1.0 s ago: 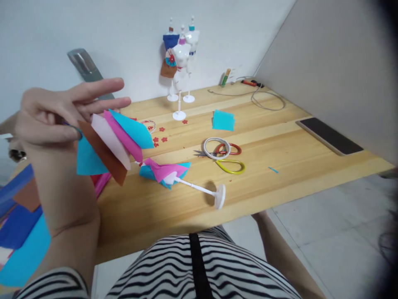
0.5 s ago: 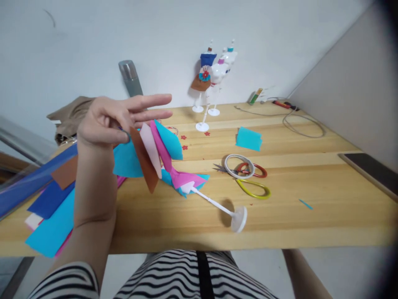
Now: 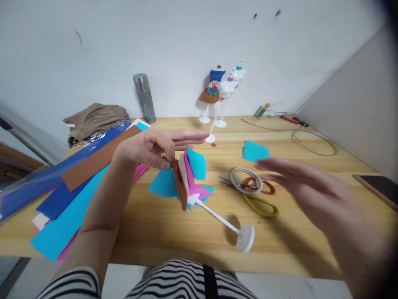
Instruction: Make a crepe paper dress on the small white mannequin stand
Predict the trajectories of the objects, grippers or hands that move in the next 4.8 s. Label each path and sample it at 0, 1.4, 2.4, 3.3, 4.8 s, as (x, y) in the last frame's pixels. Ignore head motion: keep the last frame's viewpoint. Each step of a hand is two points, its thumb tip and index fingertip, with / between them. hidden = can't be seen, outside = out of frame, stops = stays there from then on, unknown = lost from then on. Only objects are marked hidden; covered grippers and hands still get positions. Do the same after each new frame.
multicolored crepe paper petal skirt: (182, 176) (194, 183) (193, 200) (187, 203) (188, 199)
left hand: (171, 175)/(164, 168) (186, 170)/(176, 173) (185, 189)/(174, 201) (178, 196)/(171, 202) (177, 193)/(172, 199)
right hand: (290, 181)/(270, 162) (200, 169)/(205, 166) (187, 183)/(193, 182) (187, 187)/(190, 184) (184, 184)/(189, 181)

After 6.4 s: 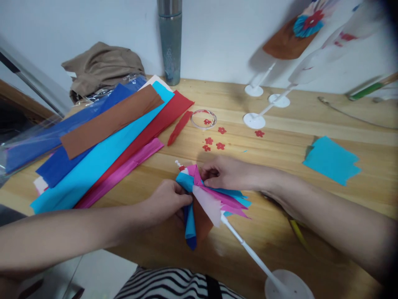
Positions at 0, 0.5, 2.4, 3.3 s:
right hand: (207, 187)/(206, 188) (207, 180)/(208, 185) (206, 184)/(212, 195) (228, 242)/(223, 242)

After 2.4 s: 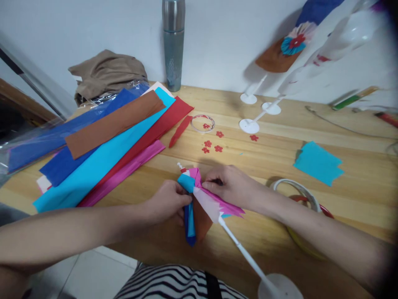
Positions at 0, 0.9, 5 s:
multicolored crepe paper petal skirt: (205, 208) (207, 203) (338, 259)
white mannequin stand with pink and turquoise paper bodice: (195, 184) (199, 184) (297, 186)
left hand: (190, 200)/(191, 206) (199, 198)/(192, 202) (329, 235)/(285, 191)
right hand: (206, 183)/(212, 194) (227, 238)/(223, 238) unknown

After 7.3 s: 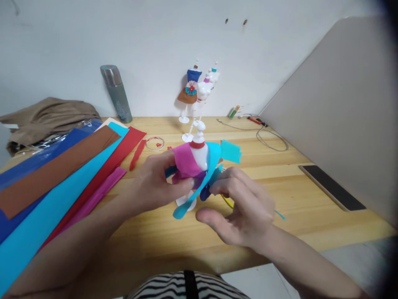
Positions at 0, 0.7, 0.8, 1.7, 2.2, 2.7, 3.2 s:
multicolored crepe paper petal skirt: (209, 183) (218, 189) (213, 191) (216, 200) (211, 200) (207, 203) (204, 208)
white mannequin stand with pink and turquoise paper bodice: (194, 172) (197, 174) (197, 175) (199, 178) (200, 177) (204, 178) (208, 176)
left hand: (188, 178)/(184, 181) (190, 184)/(188, 186) (189, 184)/(188, 185) (190, 189)/(189, 190) (190, 185)/(190, 188) (192, 186)/(194, 190) (196, 184)/(199, 186)
right hand: (197, 211)/(211, 202) (233, 178)/(234, 177) (227, 179)/(224, 173) (213, 184)/(213, 188) (209, 184)/(213, 188) (207, 191)/(206, 168) (208, 192)/(206, 177)

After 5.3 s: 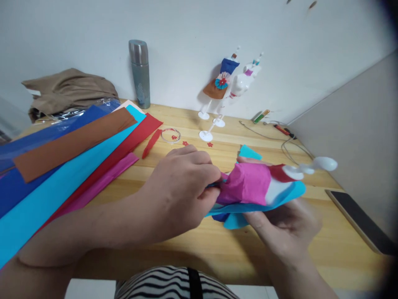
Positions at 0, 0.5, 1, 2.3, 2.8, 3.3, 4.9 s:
multicolored crepe paper petal skirt: (230, 218) (231, 219) (232, 219) (225, 211) (215, 176) (227, 172) (227, 171)
white mannequin stand with pink and turquoise paper bodice: (243, 185) (243, 185) (244, 184) (238, 173) (213, 147) (222, 140) (221, 142)
left hand: (211, 181)/(206, 196) (214, 179)/(207, 193) (212, 189)/(213, 202) (217, 182)/(208, 189) (209, 151)/(210, 151) (217, 147)/(215, 149) (218, 147)/(217, 151)

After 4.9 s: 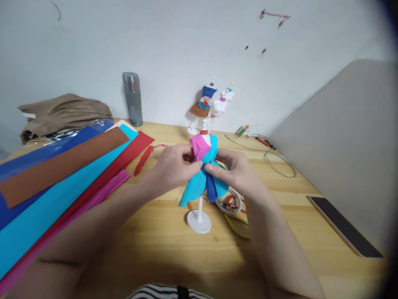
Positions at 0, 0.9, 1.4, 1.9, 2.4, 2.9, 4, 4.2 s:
multicolored crepe paper petal skirt: (210, 184) (200, 184) (199, 185) (202, 182) (198, 187) (198, 188) (202, 192) (201, 192)
left hand: (201, 163)/(201, 166) (204, 169)/(204, 163) (202, 171)/(203, 164) (206, 164)/(200, 154) (200, 168)/(206, 156) (201, 171)/(206, 154) (205, 172)/(207, 159) (207, 175)/(210, 159)
right hand: (199, 165)/(199, 162) (201, 166)/(202, 166) (199, 168)/(200, 166) (209, 164)/(203, 158) (203, 169)/(198, 167) (209, 163)/(207, 164) (211, 173)/(214, 180) (212, 173)/(215, 181)

